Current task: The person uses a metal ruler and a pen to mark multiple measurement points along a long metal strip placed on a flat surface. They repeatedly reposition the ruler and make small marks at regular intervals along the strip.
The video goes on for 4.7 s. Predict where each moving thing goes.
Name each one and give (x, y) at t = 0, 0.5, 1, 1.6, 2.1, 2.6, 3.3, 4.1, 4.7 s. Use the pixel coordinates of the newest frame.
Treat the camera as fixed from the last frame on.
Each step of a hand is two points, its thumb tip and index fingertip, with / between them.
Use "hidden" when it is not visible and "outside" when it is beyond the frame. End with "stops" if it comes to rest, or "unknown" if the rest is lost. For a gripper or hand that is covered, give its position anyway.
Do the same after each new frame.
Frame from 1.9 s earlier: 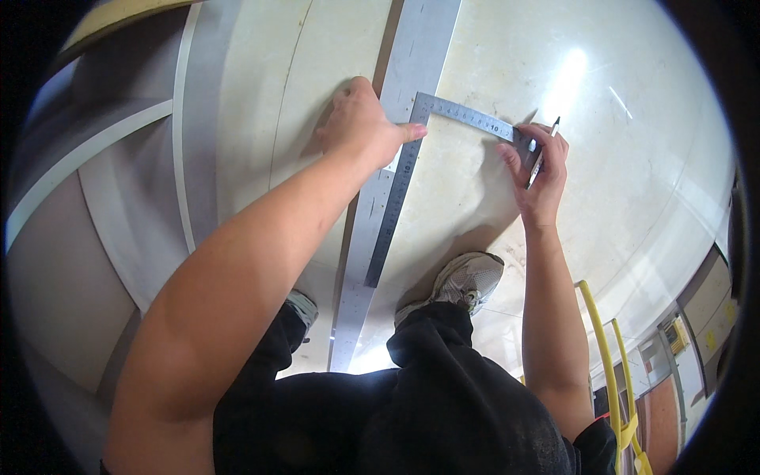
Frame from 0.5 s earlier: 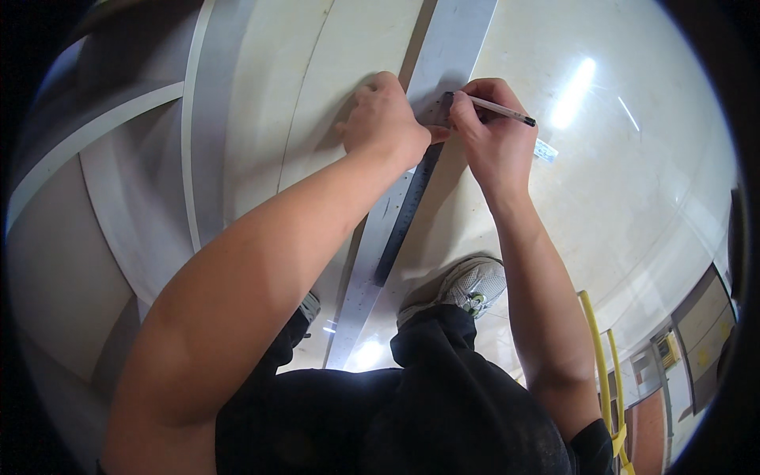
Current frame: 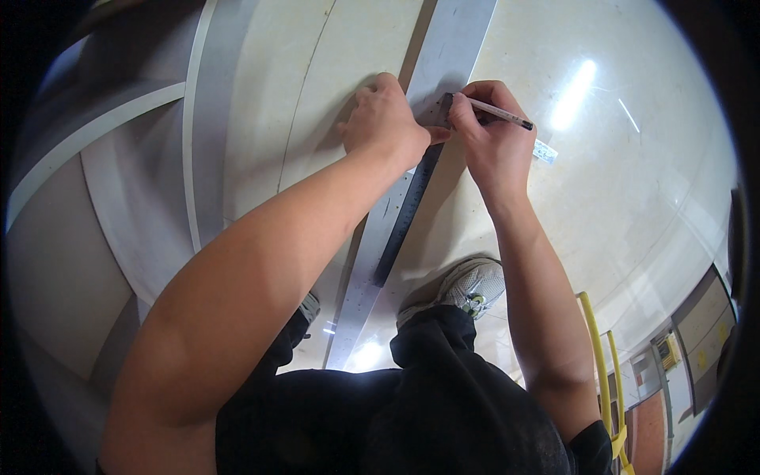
L-shaped metal square ruler: (432, 154) (433, 153) (432, 153) (432, 145) (421, 162) (419, 171) (454, 91) (421, 170) (423, 174)
white pen with black tip: (492, 110) (492, 108) (492, 109) (477, 214) (421, 219) (423, 224) (458, 153) (418, 212) (420, 216)
long gray metal strip: (401, 178) (400, 177) (399, 179) (396, 183) (391, 182) (423, 116) (434, 82) (409, 140) (413, 137)
left hand: (437, 135)/(384, 103) (437, 135)/(383, 103) (437, 134)/(383, 102) (435, 129)/(385, 101) (383, 214)/(361, 178) (391, 284)/(355, 232) (411, 203)/(381, 151) (422, 149)/(389, 111) (421, 153)/(391, 110)
right hand: (459, 97)/(462, 98) (458, 95)/(463, 96) (457, 94)/(464, 96) (463, 181)/(464, 176) (406, 211)/(422, 216) (408, 214)/(420, 217) (442, 145)/(449, 152) (411, 214)/(423, 213) (411, 213)/(424, 219)

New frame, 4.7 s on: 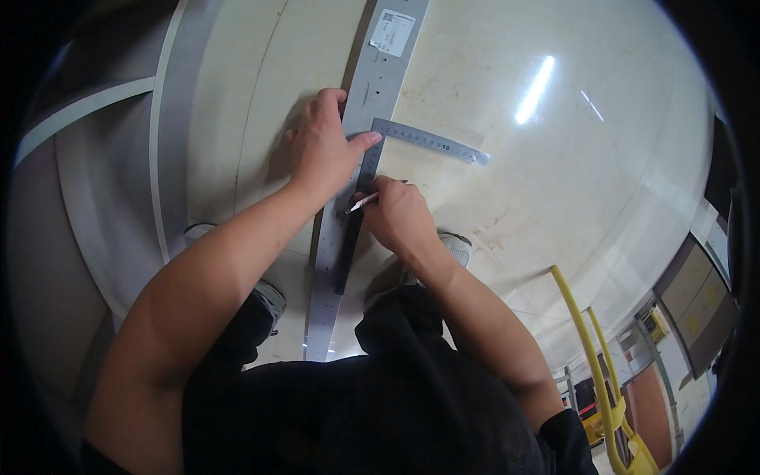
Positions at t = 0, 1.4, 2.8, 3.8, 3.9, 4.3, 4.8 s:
white pen with black tip: (373, 197) (416, 138) stops
right hand: (363, 194)/(377, 201) (397, 145)/(399, 124) (386, 121)/(395, 123) stops

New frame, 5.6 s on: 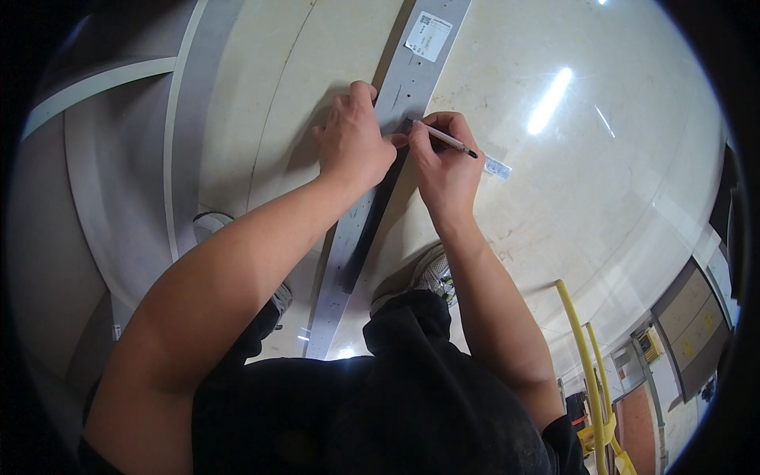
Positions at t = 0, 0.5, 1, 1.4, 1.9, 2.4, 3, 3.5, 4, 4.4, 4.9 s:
L-shaped metal square ruler: (399, 162) (399, 161) (399, 162) (399, 162) (397, 159) (398, 152) (393, 174) (485, 152) (419, 134) (403, 153) (400, 153)
white pen with black tip: (443, 137) (443, 135) (443, 136) (450, 136) (437, 203) (415, 165) (410, 192) (494, 180) (437, 151) (414, 166) (408, 166)
long gray metal strip: (393, 113) (393, 113) (393, 113) (393, 113) (392, 115) (395, 107) (408, 102) (418, 89) (412, 88) (397, 112) (394, 113)
left hand: (399, 136)/(368, 97) (398, 136)/(367, 98) (397, 136)/(367, 98) (397, 137)/(368, 97) (398, 136)/(369, 97) (396, 136)/(368, 97) (356, 275)/(334, 224) (384, 231)/(350, 178) (391, 117)/(368, 90) (395, 140)/(367, 103) (399, 144)/(368, 104)
right hand: (417, 124)/(425, 125) (417, 123)/(426, 125) (416, 123)/(425, 124) (427, 123)/(432, 126) (433, 180)/(425, 177) (387, 168)/(408, 170) (393, 194)/(410, 187) (468, 161)/(469, 166) (409, 150)/(423, 159) (395, 171)/(408, 177) (393, 170)/(403, 180)

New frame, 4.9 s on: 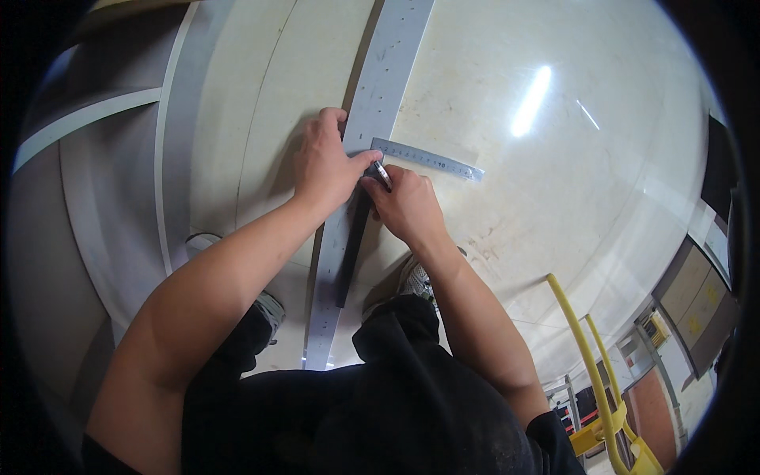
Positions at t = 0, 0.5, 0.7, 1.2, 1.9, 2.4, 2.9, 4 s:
white pen with black tip: (384, 176) (384, 176) (384, 176) (385, 178) (404, 142) (402, 142) (401, 146) (478, 151)
right hand: (368, 181)/(380, 190) (367, 181)/(381, 192) (367, 181)/(381, 192) (369, 183)/(382, 191) (403, 160)/(406, 139) (396, 159)/(399, 142) (396, 159)/(399, 141) (469, 128)/(459, 125)

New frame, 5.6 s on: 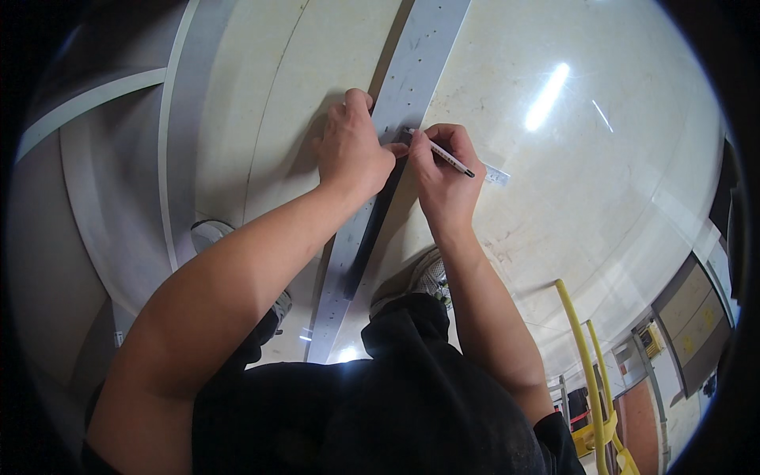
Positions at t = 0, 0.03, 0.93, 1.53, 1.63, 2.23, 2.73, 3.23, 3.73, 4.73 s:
white pen with black tip: (443, 154) (443, 155) (441, 155) (442, 154) (442, 154) (442, 153) (535, 181) (477, 177) (443, 146) (440, 147)
right hand: (416, 134)/(426, 141) (416, 134)/(427, 141) (416, 135)/(426, 140) (416, 134)/(427, 140) (415, 135)/(427, 141) (415, 134)/(426, 141) (540, 160)/(531, 149) (455, 136)/(455, 120) (416, 134)/(424, 134) (414, 133)/(421, 133)

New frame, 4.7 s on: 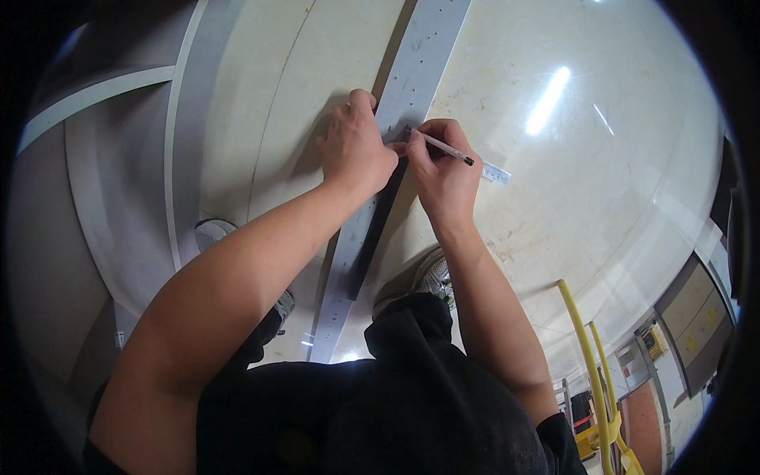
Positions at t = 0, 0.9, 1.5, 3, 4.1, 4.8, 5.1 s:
L-shaped metal square ruler: (399, 169) (399, 168) (408, 220) (395, 186) (389, 197) (392, 155) (391, 163)
white pen with black tip: (442, 146) (511, 185) (508, 202) (495, 197) (485, 189) (479, 155) (452, 141)
long gray metal strip: (395, 119) (394, 121) (381, 165) (392, 140) (429, 25) outside (417, 69)
left hand: (399, 145)/(367, 105) (400, 145)/(369, 105) (368, 248)/(341, 189) (396, 166)/(366, 118) (397, 162)/(368, 107) (399, 151)/(374, 98) (392, 157)/(365, 100)
right hand: (416, 133)/(423, 133) (504, 157)/(507, 154) (492, 172)/(490, 190) (470, 179)/(478, 181) (461, 180)/(469, 185) (456, 143)/(468, 144) (425, 156)/(432, 135)

